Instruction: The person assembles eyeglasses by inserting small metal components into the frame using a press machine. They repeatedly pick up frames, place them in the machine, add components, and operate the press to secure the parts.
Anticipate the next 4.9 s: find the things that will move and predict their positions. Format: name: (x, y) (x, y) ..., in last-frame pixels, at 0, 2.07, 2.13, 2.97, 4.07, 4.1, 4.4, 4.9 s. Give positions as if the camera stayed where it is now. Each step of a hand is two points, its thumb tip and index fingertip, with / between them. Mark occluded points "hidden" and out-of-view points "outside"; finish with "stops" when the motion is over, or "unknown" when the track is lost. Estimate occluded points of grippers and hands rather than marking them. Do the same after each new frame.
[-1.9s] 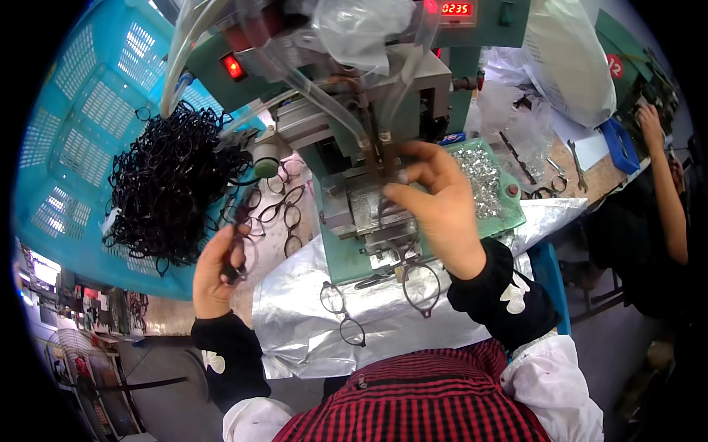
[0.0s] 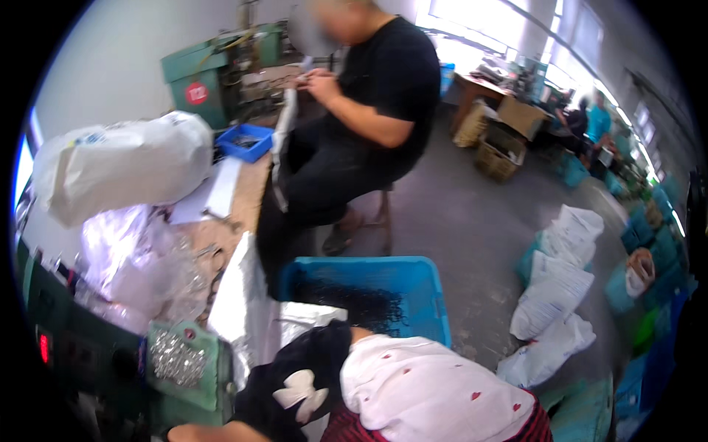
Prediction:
dark eyeglass frame: hidden hidden hidden hidden outside outside outside (219, 435)
left hand: outside outside outside outside outside outside outside outside/(204, 435)
right hand: outside (100, 219)/(92, 219) (86, 192)/(73, 192) (60, 193)/(49, 226) (220, 343)/(210, 334) (217, 344)/(207, 335) (191, 353)/(189, 349) (174, 344)/(173, 343)

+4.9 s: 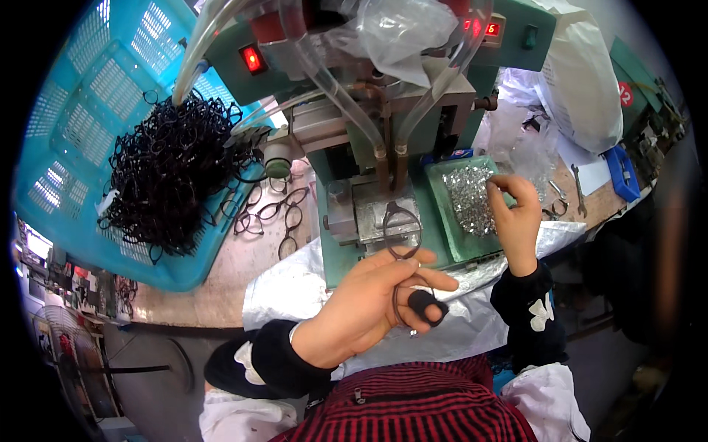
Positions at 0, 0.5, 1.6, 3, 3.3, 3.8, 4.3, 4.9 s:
dark eyeglass frame: (407, 263) (413, 266) (424, 272) stops
dark eyeglass frame: hidden hidden (282, 250) (408, 268) stops
dark eyeglass frame: hidden hidden (246, 229) (246, 229) (246, 229) (246, 247) (265, 233) (411, 263)
left hand: (409, 254)/(430, 261) (370, 287)/(387, 271) (274, 236)/(288, 238) (287, 300)/(295, 293) (210, 225)/(212, 220) (254, 263)/(249, 255) (253, 235)/(254, 230) (393, 279)/(403, 274)
right hand: (492, 190)/(492, 189) (480, 194)/(481, 186) (409, 201)/(418, 166) (475, 199)/(478, 193) (487, 185)/(486, 179) (493, 238)/(493, 227) (408, 203)/(421, 164) (469, 208)/(472, 196)

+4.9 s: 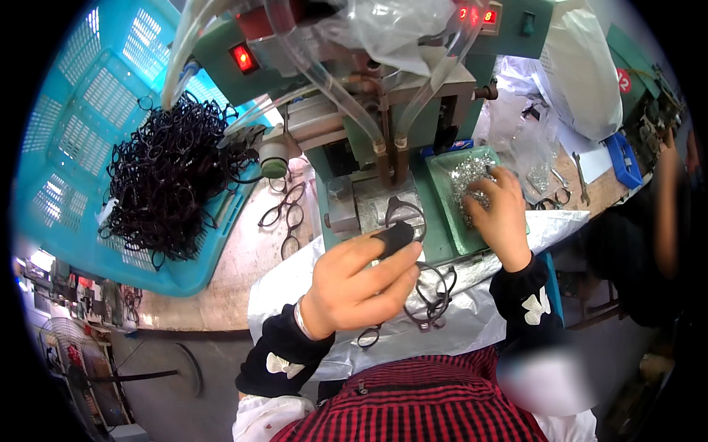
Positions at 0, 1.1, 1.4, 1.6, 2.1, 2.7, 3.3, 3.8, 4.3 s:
dark eyeglass frame: hidden hidden (257, 230) (268, 225) (233, 318) (411, 261) stops
dark eyeglass frame: hidden hidden hidden hidden hidden hidden hidden (256, 213) (245, 242)
left hand: (396, 277)/(406, 272) (267, 206)/(268, 205) (260, 229)/(254, 214) (262, 223)/(277, 222) (215, 315)/(256, 288) (400, 240)/(429, 252) (271, 175)/(268, 168) (252, 205)/(258, 198) (239, 239)/(242, 230)
right hand: (470, 200)/(472, 187) (481, 196)/(481, 186) (496, 225)/(495, 215) (421, 196)/(423, 166) (397, 202)/(408, 153) (465, 183)/(468, 177) (480, 175)/(479, 166) (497, 202)/(495, 191) (406, 196)/(415, 162)

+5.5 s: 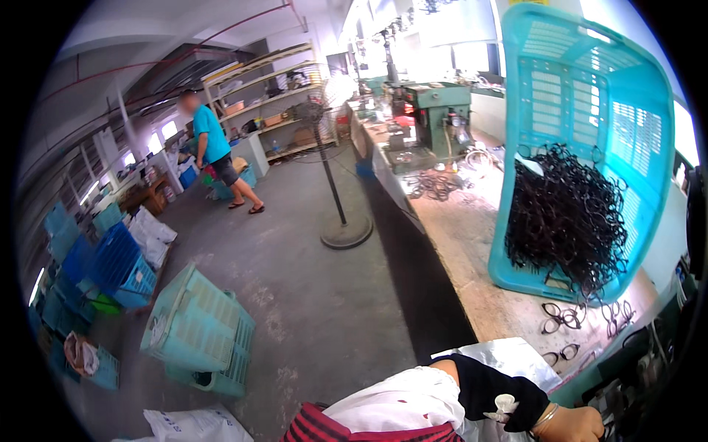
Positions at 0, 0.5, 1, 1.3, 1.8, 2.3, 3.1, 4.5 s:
dark eyeglass frame: hidden hidden hidden (572, 334) (569, 327) outside stops
left hand: outside (573, 344)/(576, 339) (563, 366)/(565, 360) (558, 318)/(560, 316) (558, 325)/(565, 325) outside (577, 309)/(587, 306) (643, 365)/(655, 349)

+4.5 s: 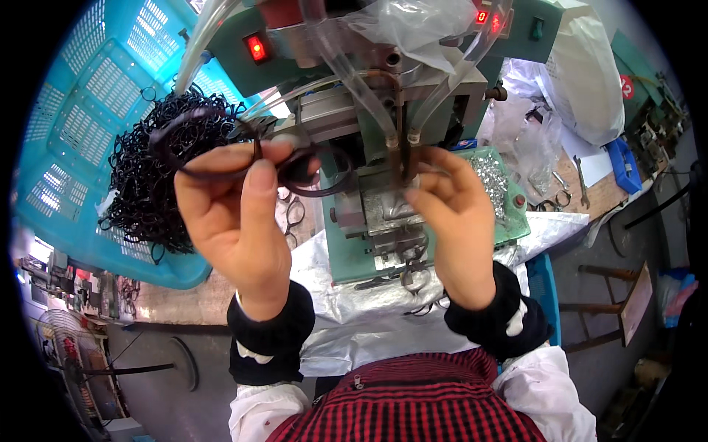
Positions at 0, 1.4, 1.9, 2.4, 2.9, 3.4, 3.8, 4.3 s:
dark eyeglass frame: (257, 152) (420, 257) (420, 257) (420, 257) hidden hidden hidden hidden
dark eyeglass frame: hidden hidden (261, 220) (268, 159) (422, 257) stops
dark eyeglass frame: (260, 235) (260, 235) (260, 235) (260, 235) (260, 235) (260, 235) (260, 235) (248, 223)
left hand: (262, 185)/(241, 160) (258, 201)/(252, 202) (263, 210)/(260, 210) (255, 192)/(246, 168) (414, 270)/(419, 268) (404, 426)/(419, 420) (221, 244)/(222, 226) (246, 226)/(244, 225)
right hand: (408, 199)/(419, 154) (485, 193)/(486, 185) (425, 190)/(432, 160) (406, 200)/(419, 155) (495, 189)/(495, 176) (483, 177)/(487, 171) (508, 187)/(507, 176) (446, 194)/(444, 183)

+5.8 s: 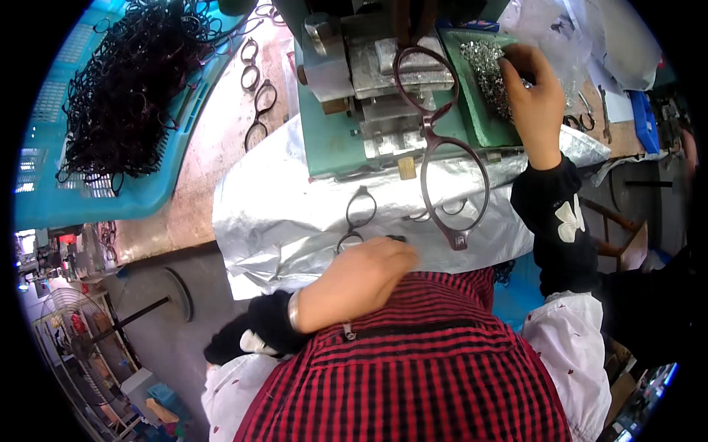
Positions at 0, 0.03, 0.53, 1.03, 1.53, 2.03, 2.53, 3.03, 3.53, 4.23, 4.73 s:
dark eyeglass frame: (261, 117) (261, 117) (261, 117) (261, 117) (230, 115) (441, 132) (437, 134) (437, 134) (437, 134) hidden hidden
bunch of dark eyeglass frames: hidden hidden hidden hidden hidden hidden hidden (155, 38) (243, 77) outside outside
dark eyeglass frame: hidden hidden hidden hidden hidden hidden hidden hidden hidden (223, 65) (425, 140)
left hand: (393, 260)/(403, 247) (392, 256)/(400, 244) (407, 221)/(407, 214) (354, 196)/(360, 186) (229, 115)/(228, 110) (420, 108)/(459, 143) (222, 77)/(218, 71) (177, 26)/(164, 31) (258, 86)/(247, 85) (278, 11)/(366, 34) (427, 94)/(462, 137)
right hand: (506, 59)/(507, 52) (502, 57)/(503, 48) (514, 66)/(517, 60) (479, 58)/(481, 44) (416, 38)/(434, 4) (507, 88)/(512, 83) (518, 75)/(518, 73) (516, 86)/(519, 76) (485, 76)/(482, 56) (437, 67)/(442, 7) (487, 63)/(491, 58)

